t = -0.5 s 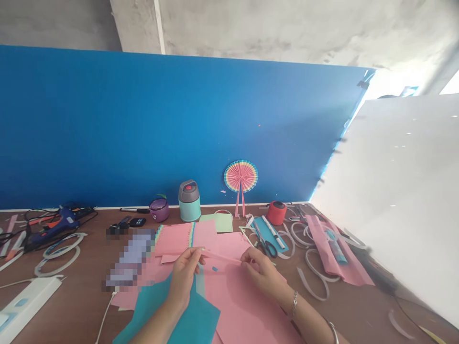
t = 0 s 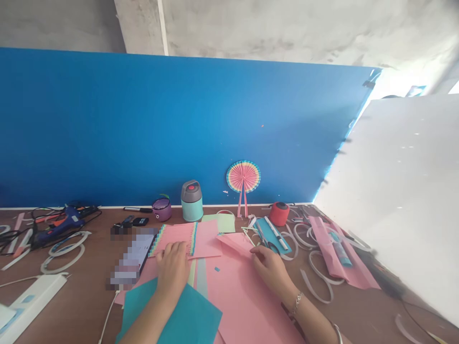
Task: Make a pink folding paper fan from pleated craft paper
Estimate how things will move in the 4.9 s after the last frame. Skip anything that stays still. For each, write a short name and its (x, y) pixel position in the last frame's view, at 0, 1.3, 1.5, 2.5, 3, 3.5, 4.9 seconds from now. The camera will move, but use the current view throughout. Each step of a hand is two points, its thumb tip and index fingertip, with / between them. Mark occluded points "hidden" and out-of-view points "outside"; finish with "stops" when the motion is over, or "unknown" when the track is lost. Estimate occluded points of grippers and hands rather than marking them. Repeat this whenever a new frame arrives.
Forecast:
pleated pink paper with striped edges: (174, 238) (235, 252) (235, 254) (222, 253) (221, 258) (221, 262) (211, 259)
left hand: (181, 255)/(190, 247) (222, 268)/(224, 284) (217, 255)/(219, 258) (213, 254)/(217, 250) (215, 258)/(218, 251) (223, 262)/(230, 258) (214, 254)/(218, 258)
right hand: (256, 257)/(250, 256) (263, 257)/(252, 253) (263, 262)/(249, 257) (256, 261)/(252, 241) (244, 264)/(236, 255) (237, 271)/(226, 262) (240, 260)/(238, 243)

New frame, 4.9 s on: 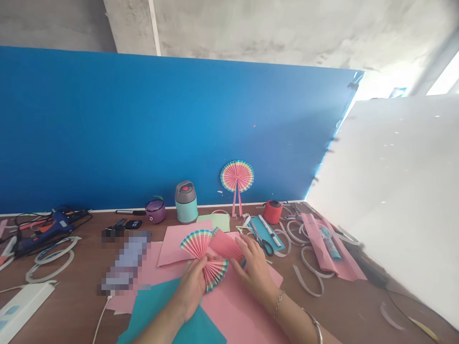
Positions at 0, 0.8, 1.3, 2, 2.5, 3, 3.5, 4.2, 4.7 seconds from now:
pleated pink paper with striped edges: (205, 259) (209, 263) (210, 265) (211, 268) (212, 286) (214, 299) (214, 299) (216, 298) (221, 278)
left hand: (209, 254)/(212, 258) (215, 257)/(218, 260) (215, 260)/(221, 258) (213, 260)/(216, 263) (215, 284)/(222, 295) (220, 297)/(233, 301) (219, 285)/(229, 297) (221, 269)/(232, 278) (221, 272)/(222, 253)
right hand: (235, 259)/(233, 242) (243, 261)/(235, 251) (239, 252)/(235, 245) (243, 256)/(239, 247) (229, 289)/(230, 242) (230, 277)/(226, 244) (233, 300)/(226, 247) (234, 279)/(228, 261) (231, 269)/(227, 274)

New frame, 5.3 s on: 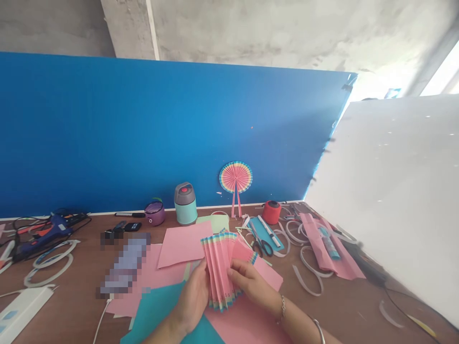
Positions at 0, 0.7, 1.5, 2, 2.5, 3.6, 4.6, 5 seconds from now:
pleated pink paper with striped edges: (221, 270) (220, 265) (221, 284) (211, 268) (224, 261) (226, 261) (234, 277) (234, 275)
left hand: (212, 260)/(222, 251) (226, 271)/(225, 252) (211, 259)/(214, 258) (196, 251)/(200, 246) (205, 256)/(205, 253) (210, 262)/(207, 256) (213, 272)/(208, 272) (213, 269)/(209, 273)
right hand: (227, 270)/(221, 278) (217, 293)/(213, 277) (228, 300)/(225, 305) (233, 289)/(221, 284) (250, 269)/(240, 266) (247, 263)/(244, 264) (241, 243)/(233, 241) (270, 237)/(263, 233)

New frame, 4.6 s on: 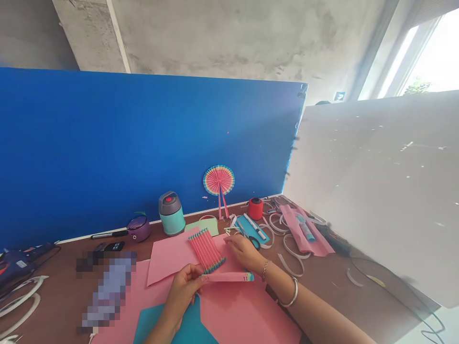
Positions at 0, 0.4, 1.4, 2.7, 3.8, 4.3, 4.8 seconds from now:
pleated pink paper with striped edges: (227, 277) (227, 276) (228, 276) (225, 280) (224, 287) stops
thin white tape roll: (264, 235) (261, 234) (256, 233) (236, 224) (240, 235) (240, 235) (237, 232)
left hand: (206, 277)/(201, 278) (206, 274)/(202, 279) (206, 275)/(203, 279) (204, 267)/(203, 271) (201, 267)/(203, 267) (201, 266)/(203, 261) (201, 265)/(204, 262)
right hand: (231, 243)/(223, 242) (257, 233)/(250, 230) (249, 240)/(240, 241) (237, 215)/(234, 220) (245, 221)/(243, 223) (245, 223)/(248, 215) (242, 226)/(237, 220)

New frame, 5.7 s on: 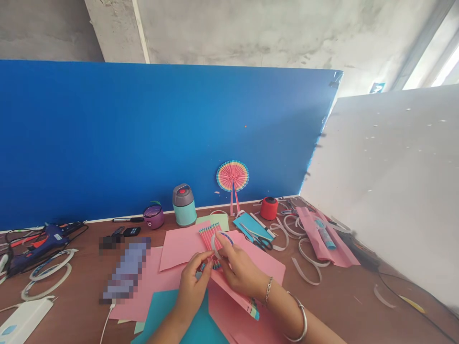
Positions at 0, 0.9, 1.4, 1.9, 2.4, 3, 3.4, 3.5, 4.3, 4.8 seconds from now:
pleated pink paper with striped edges: (231, 290) (229, 288) (238, 281) (227, 255) (248, 253) (237, 258) (238, 257) (238, 257) (237, 255) (241, 252)
thin white tape roll: (223, 247) (223, 249) (239, 246) (265, 249) (225, 264) stops
left hand: (212, 261)/(215, 254) (209, 261)/(209, 267) (214, 262)/(212, 260) (210, 259)/(207, 258) (219, 267)/(216, 263) (219, 267)/(215, 265) (218, 267)/(217, 263) (218, 268)/(217, 263) (218, 267)/(216, 264) (220, 265)/(215, 268)
right hand: (223, 260)/(214, 238) (224, 258)/(216, 259) (235, 241)/(229, 245) (265, 253)/(262, 263) (228, 265)/(227, 271) (226, 263)/(226, 270) (227, 263)/(226, 269) (226, 262)/(225, 269) (227, 262)/(224, 267) (228, 265)/(223, 271)

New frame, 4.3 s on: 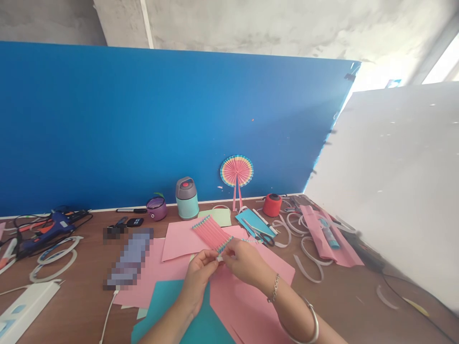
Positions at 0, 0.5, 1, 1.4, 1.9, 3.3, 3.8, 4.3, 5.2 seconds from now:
pleated pink paper with striped edges: (239, 249) (243, 247) (238, 243) (226, 244) (226, 243) (224, 249) (224, 253) (224, 256) (216, 248)
thin white tape roll: (227, 258) (226, 258) (225, 257) (238, 255) (239, 252) (240, 252) (240, 253) (240, 256) (234, 254)
left hand: (220, 261)/(218, 257) (222, 259)/(217, 261) (217, 255)/(212, 256) (212, 251)/(207, 252) (211, 251)/(207, 247) (212, 256)/(211, 250) (215, 259)/(213, 252) (213, 257)/(211, 250) (212, 252)/(213, 237)
right hand: (228, 256)/(226, 260) (230, 259)/(225, 265) (232, 261)/(222, 255) (240, 256)/(234, 253) (240, 250)/(236, 248) (242, 250)/(238, 249) (242, 251)/(238, 251) (239, 251)/(238, 254) (232, 247)/(233, 252)

